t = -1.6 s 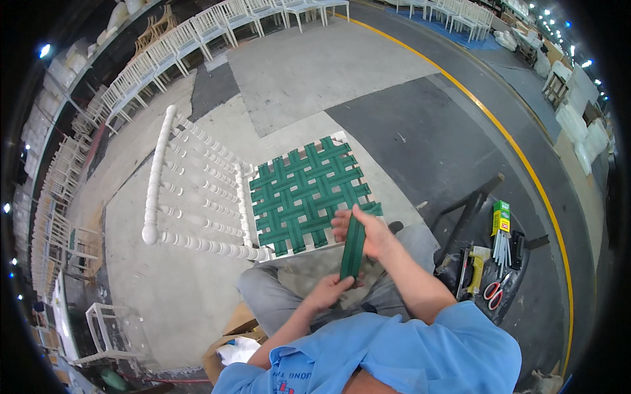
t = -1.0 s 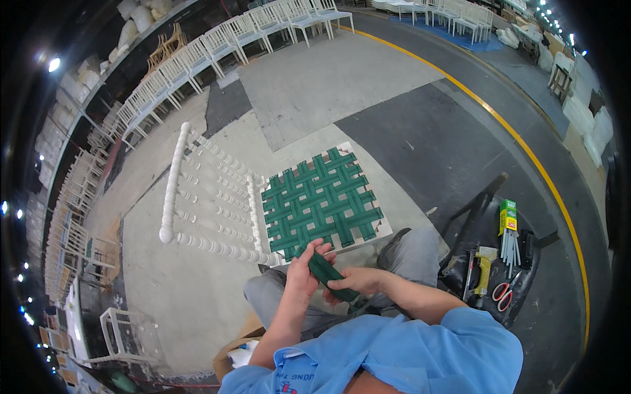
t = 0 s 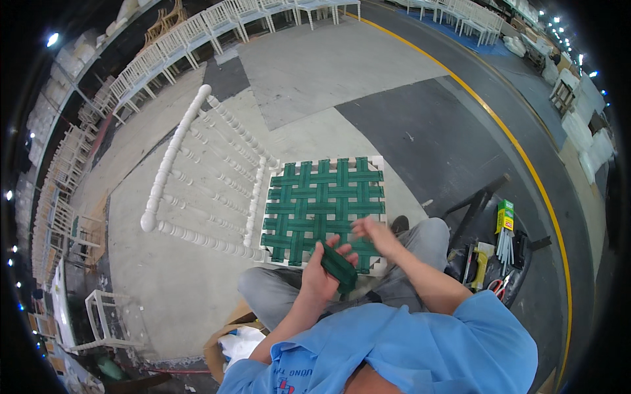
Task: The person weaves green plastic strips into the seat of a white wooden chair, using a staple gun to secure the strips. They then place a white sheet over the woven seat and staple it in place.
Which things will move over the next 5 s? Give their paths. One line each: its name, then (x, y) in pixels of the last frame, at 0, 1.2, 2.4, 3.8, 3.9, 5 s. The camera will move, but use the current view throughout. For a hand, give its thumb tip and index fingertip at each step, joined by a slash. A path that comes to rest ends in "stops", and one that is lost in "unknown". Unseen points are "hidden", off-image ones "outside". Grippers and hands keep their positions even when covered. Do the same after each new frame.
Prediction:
long green webbing strap: (338, 268) (320, 227) (338, 224) stops
left hand: (317, 244)/(337, 238) (317, 203)/(316, 205) (278, 164)/(281, 169) (289, 190)/(288, 189) (290, 191)/(286, 187) (292, 188)/(287, 180)
right hand: (366, 219)/(354, 225) (318, 215)/(312, 219) (353, 283)/(366, 273) (301, 183)/(298, 179) (301, 186)/(298, 182) (286, 173)/(288, 172)

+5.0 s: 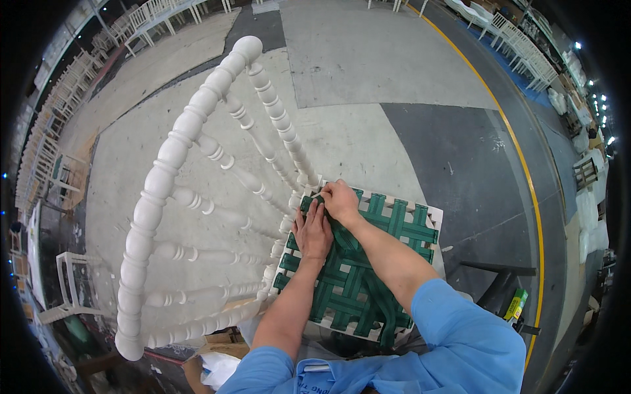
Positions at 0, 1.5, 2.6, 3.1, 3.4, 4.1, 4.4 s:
yellow pneumatic staple gun: hidden (505, 323) (350, 195) (343, 199) (344, 199) (356, 195) (451, 234)
right hand: (323, 192)/(324, 191) (496, 323)/(506, 308) (325, 186)/(333, 189) (317, 192)/(326, 197) (318, 194)/(327, 198) (327, 189)/(336, 191) (434, 221)/(432, 216)

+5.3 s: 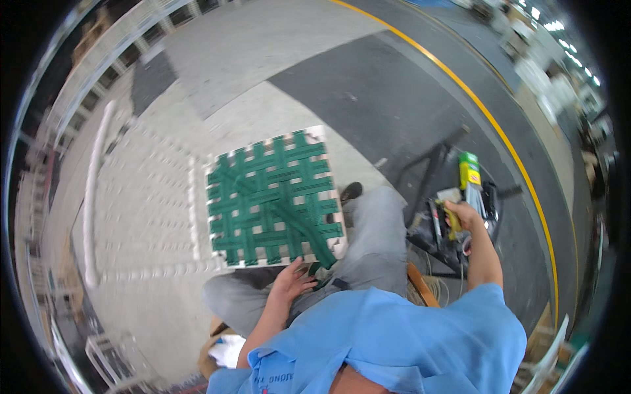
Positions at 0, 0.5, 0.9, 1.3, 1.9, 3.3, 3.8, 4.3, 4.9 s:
white wooden chair with green woven seat: (244, 205) (238, 202) (233, 196) stops
long green webbing strap: (303, 227) (303, 227) (303, 227) (298, 236) (304, 229) (310, 249) (319, 252) (312, 246) (310, 242)
yellow pneumatic staple gun: (450, 217) (457, 223) (457, 223) (457, 223) (457, 223) (457, 223) (457, 223) (459, 225) (390, 226)
left hand: (299, 257)/(304, 262) (290, 241)/(293, 240) (275, 235)/(263, 238) (296, 220)/(297, 217) (274, 237)/(280, 244) (330, 259)/(327, 262) (328, 251)/(319, 264) (327, 250)/(319, 265) (331, 250)/(324, 261)
right hand: (443, 199)/(442, 206) (431, 183)/(433, 178) (417, 205)/(415, 201) (322, 206)/(318, 213) (293, 218)/(298, 227) (325, 260)/(328, 258) (331, 257)/(328, 254) (452, 229)/(461, 220) (362, 230)/(362, 224)

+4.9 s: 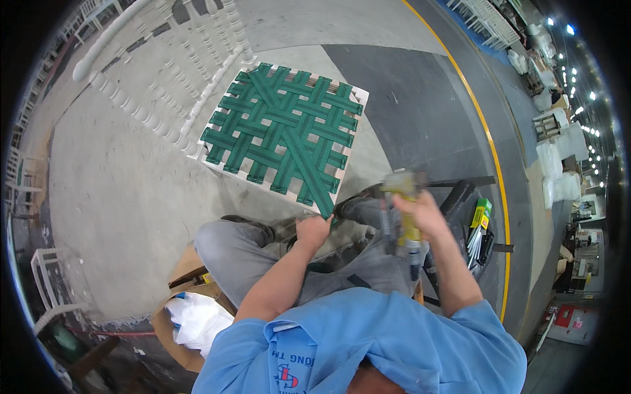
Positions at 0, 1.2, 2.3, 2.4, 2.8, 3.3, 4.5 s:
long green webbing strap: (319, 195) (316, 178) (306, 193) (305, 194) (303, 194) (302, 194) (305, 209)
yellow pneumatic staple gun: (406, 212) (342, 210) (351, 202) (349, 203) (343, 204) (372, 205) (473, 247)
left hand: (333, 216)/(319, 226) (332, 219)/(326, 225) (306, 166)/(315, 172) (304, 166)/(314, 171) (303, 165)/(313, 169) (302, 167)/(311, 169) (317, 199)/(304, 200)
right hand: (393, 197)/(390, 194) (321, 202)/(330, 199) (331, 194)/(338, 192) (329, 196)/(336, 193) (324, 199)/(332, 193) (353, 198)/(355, 196) (455, 280)/(467, 280)

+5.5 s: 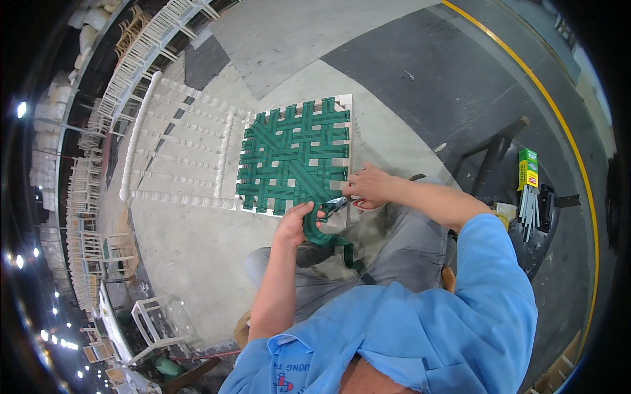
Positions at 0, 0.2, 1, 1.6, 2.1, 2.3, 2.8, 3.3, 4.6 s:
white wooden chair with green woven seat: (268, 160) (268, 160) (268, 160) (289, 157) (289, 153) (291, 159) (296, 156) (292, 160) (287, 160)
long green webbing strap: (319, 234) (319, 236) (366, 228) (363, 233) (353, 215) (351, 224) (335, 249) (335, 248) (336, 188)
red-handled scissors: (341, 203) (342, 205) (519, 259) hidden hidden hidden hidden hidden (522, 261)
left hand: (312, 200)/(318, 202) (312, 201)/(318, 202) (364, 214)/(359, 209) (327, 225)/(329, 223) (321, 215)/(320, 211) (318, 219)/(319, 214) (316, 232)/(322, 228) (332, 235)/(340, 225) (307, 183)/(303, 183)
right hand: (359, 205)/(349, 195) (353, 207)/(344, 199) (525, 249)/(534, 256) (473, 150)/(476, 142) (348, 150)/(351, 149) (349, 160)/(352, 156) (364, 182)/(367, 175) (367, 194)/(373, 183) (306, 205)/(312, 192)

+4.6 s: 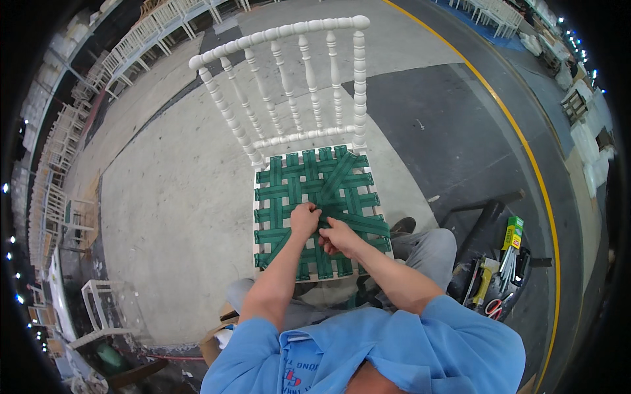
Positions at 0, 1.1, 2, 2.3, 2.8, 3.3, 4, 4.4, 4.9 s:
long green webbing strap: (355, 223) (350, 226) (359, 235) (359, 235) (346, 246) (346, 252) (342, 244) (337, 223) (332, 218)
left hand: (319, 210)/(314, 208) (298, 196)/(296, 203) (267, 213)/(270, 212) (267, 235)/(267, 232) (291, 205)/(299, 201) (286, 214)/(288, 213) (292, 220)/(291, 216) (280, 218)/(285, 215) (278, 191)/(271, 181)
right hand: (320, 232)/(323, 220) (324, 214)/(323, 215) (371, 225)/(380, 213) (380, 231)/(391, 217) (312, 213)/(298, 206) (300, 212)/(297, 204) (296, 213)/(294, 211) (293, 199)/(294, 197) (275, 174)/(276, 175)

